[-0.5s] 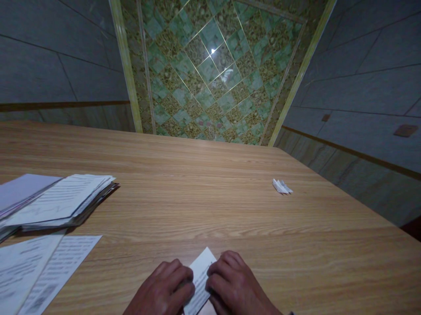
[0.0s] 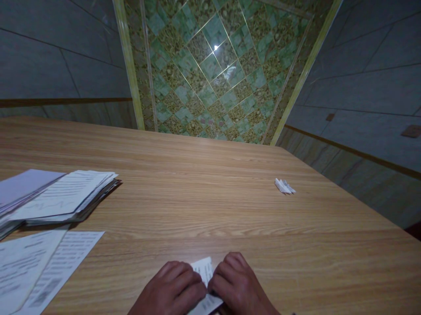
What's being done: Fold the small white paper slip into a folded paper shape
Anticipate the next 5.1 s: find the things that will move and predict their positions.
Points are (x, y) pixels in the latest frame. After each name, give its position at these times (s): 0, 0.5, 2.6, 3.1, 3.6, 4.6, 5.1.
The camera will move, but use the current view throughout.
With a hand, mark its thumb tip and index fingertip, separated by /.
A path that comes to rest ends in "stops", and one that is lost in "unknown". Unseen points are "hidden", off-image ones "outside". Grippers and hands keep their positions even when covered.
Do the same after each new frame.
small white printed paper slip: (205, 283) (199, 280) (201, 283) (199, 285) (204, 275) stops
right hand: (210, 286)/(211, 297) (212, 293)/(213, 298) (213, 282)/(209, 266) (224, 279)/(211, 270) (219, 279)/(220, 277) (217, 303)/(213, 293) (214, 286)/(215, 291)

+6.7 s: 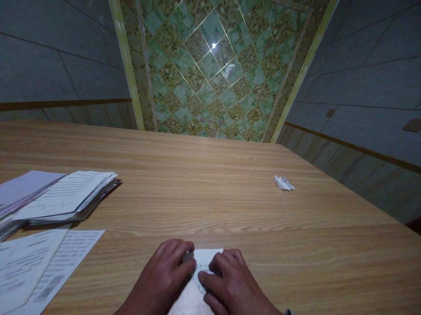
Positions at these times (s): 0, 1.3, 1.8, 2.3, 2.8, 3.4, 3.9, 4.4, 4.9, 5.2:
left hand: (193, 261)/(194, 269) (195, 272)/(197, 284) (200, 290)/(203, 280) (193, 310)/(207, 286) (199, 314)/(209, 285) (202, 309)/(209, 285) (207, 314)/(209, 286) (195, 297)/(205, 276) (195, 264)/(198, 266) (194, 263)/(199, 265)
right hand: (204, 298)/(204, 287) (205, 302)/(205, 279) (209, 282)/(210, 288) (214, 283)/(215, 285) (212, 265)/(215, 265) (213, 262)/(214, 265) (216, 258)/(218, 263) (209, 276)/(209, 266) stops

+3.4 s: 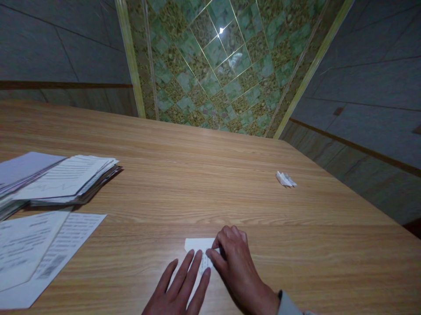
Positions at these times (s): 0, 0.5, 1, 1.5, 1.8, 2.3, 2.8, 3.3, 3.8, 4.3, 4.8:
small white printed paper slip: (204, 253) (205, 254) (204, 254) (204, 254) (204, 253) (202, 253) (203, 254) (206, 257) (207, 261) (206, 263) (206, 266)
left hand: (201, 294)/(208, 272) (205, 299)/(208, 273) (195, 283)/(205, 263) (195, 252)/(198, 254) (195, 251)/(199, 253) (198, 292)/(205, 265) (200, 312)/(207, 270) (201, 304)/(208, 274) unknown
right hand: (212, 251)/(214, 254) (216, 248)/(217, 252) (208, 264)/(209, 255) (208, 263)/(209, 258) (209, 262)/(210, 258) (208, 261)/(208, 256) (220, 250)/(217, 246) (224, 243)/(218, 244) (215, 261)/(215, 252) (215, 263)/(214, 254) (209, 260)/(211, 257)

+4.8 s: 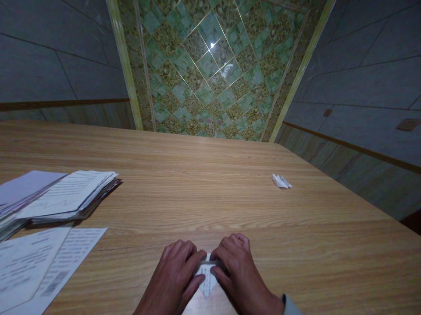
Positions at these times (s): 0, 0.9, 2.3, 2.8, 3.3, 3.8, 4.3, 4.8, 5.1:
small white printed paper slip: (207, 273) (204, 271) (205, 270) (207, 266) (208, 275) (207, 260) (206, 256) stops
left hand: (200, 274)/(207, 260) (193, 267)/(204, 266) (175, 279)/(191, 271) (197, 262)/(201, 262) (197, 270)/(201, 273) (201, 262)/(201, 275) (197, 266)/(197, 272) (191, 258)/(191, 264) (190, 257)/(188, 261)
right hand: (210, 267)/(212, 264) (209, 273)/(213, 279) (220, 275)/(225, 279) (221, 270)/(222, 269) (219, 271)/(216, 265) (211, 259)/(215, 273) (213, 267)/(214, 271) (216, 259)/(218, 263) (216, 259)/(219, 260)

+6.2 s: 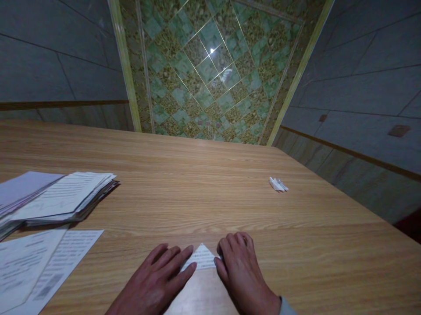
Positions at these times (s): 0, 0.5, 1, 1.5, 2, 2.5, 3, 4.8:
small white printed paper slip: (202, 258) (200, 256) (201, 253) (199, 261) (205, 259) (197, 247) (196, 251) (195, 274)
left hand: (179, 275)/(199, 267) (191, 257)/(194, 268) (199, 256)/(198, 263) (190, 252)/(188, 259) (196, 254)/(198, 257) unknown
right hand: (217, 257)/(218, 256) (202, 270)/(205, 270) (204, 251)/(205, 264) (211, 253)/(214, 262) (205, 263)/(202, 270) (199, 261)/(192, 237) (201, 262)/(195, 240) (203, 265)/(193, 263)

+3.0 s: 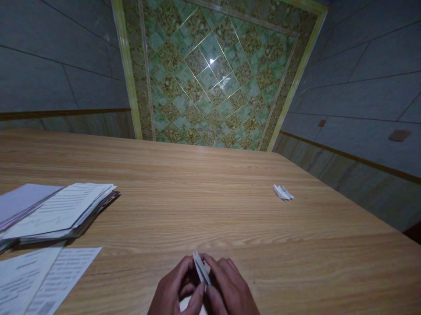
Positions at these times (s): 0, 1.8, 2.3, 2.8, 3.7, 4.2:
small white printed paper slip: (202, 270) (202, 299) (198, 295) (207, 292) (215, 281) (217, 277)
right hand: (207, 284)/(200, 257) (210, 288)/(200, 286) (216, 283)/(207, 274) (214, 270)/(218, 280) (218, 267)/(220, 280) (219, 265)/(221, 275)

